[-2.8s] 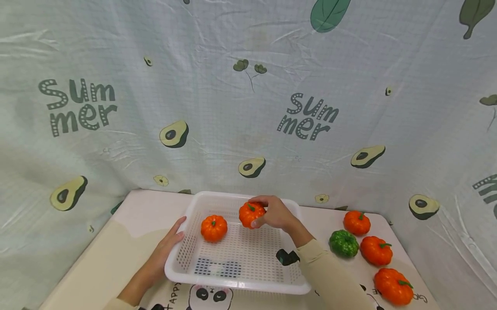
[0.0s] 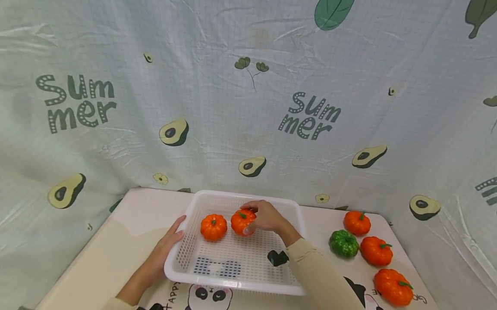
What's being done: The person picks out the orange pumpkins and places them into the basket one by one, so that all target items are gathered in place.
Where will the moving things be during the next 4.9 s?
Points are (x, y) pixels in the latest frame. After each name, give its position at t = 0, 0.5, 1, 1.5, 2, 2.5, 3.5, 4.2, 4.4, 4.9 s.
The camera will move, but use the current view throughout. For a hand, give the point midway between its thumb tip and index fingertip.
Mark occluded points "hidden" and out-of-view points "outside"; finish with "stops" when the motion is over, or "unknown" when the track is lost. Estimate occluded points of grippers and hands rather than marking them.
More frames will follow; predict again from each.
right hand: (238, 220) (238, 221) (238, 222) (237, 224) (237, 225) (237, 227) (237, 228) (252, 206) (263, 200) (294, 194)

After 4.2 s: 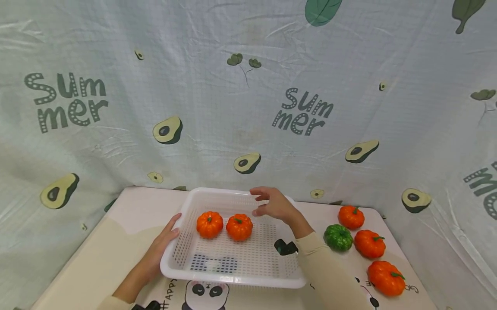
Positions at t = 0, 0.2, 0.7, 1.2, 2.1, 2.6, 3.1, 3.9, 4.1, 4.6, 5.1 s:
orange toy pumpkin: (351, 217) (351, 217) (351, 217) (351, 217) (351, 217) (347, 215) (346, 214) (343, 206) (339, 206) (333, 204) (327, 204)
right hand: (248, 202) (258, 197) (288, 190) (313, 188) (353, 197) (354, 204) (347, 211) (340, 202) (337, 202) (329, 200) (321, 200)

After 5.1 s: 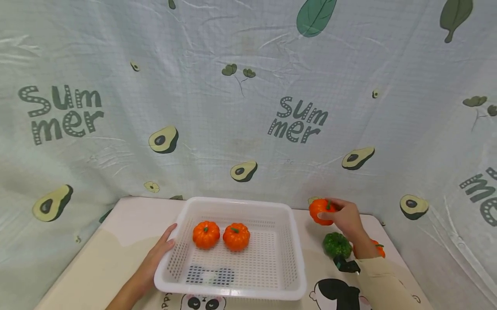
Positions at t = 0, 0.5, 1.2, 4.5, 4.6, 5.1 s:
orange toy pumpkin: (322, 212) (313, 211) (304, 211) (276, 224) (276, 224) (272, 222)
right hand: (319, 207) (310, 206) (301, 207) (272, 220) stops

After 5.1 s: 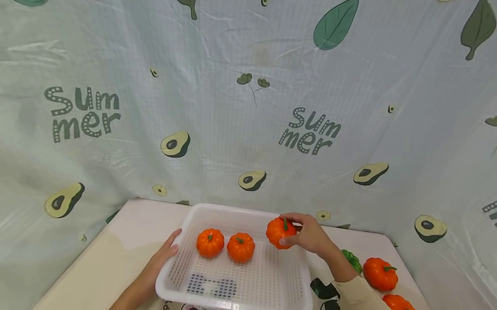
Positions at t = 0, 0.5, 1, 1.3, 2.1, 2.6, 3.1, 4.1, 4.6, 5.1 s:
orange toy pumpkin: (281, 232) (279, 230) (277, 230) (275, 229) (273, 232) (271, 233) (271, 234) (271, 239) stops
right hand: (276, 229) (273, 228) (271, 227) (270, 226) (268, 230) (266, 231) (266, 232) (267, 236) stops

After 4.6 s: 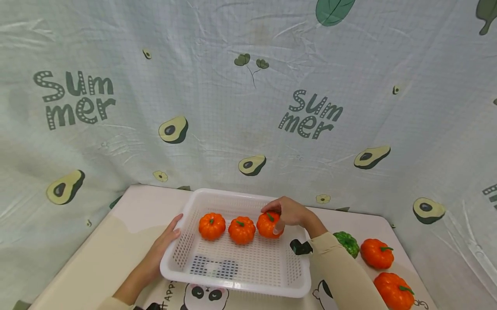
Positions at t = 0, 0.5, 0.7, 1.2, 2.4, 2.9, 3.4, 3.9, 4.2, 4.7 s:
right hand: (265, 222) (266, 223) (266, 224) (267, 225) (265, 227) (264, 222) (274, 209) (291, 206) (303, 206) (325, 211)

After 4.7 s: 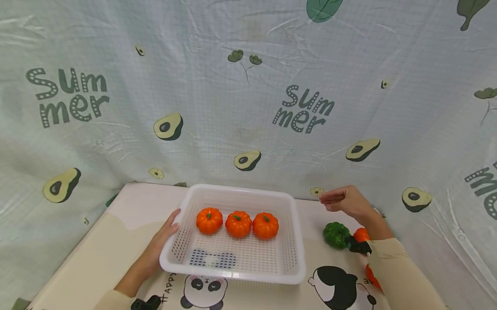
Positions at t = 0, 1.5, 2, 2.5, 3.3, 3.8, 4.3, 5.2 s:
orange toy pumpkin: (363, 237) (363, 237) (368, 242) (368, 239) (365, 227) (358, 221) (348, 217) (322, 218)
right hand: (319, 203) (370, 229) (366, 238) (367, 235) (366, 225) (358, 220) (347, 216) (324, 219)

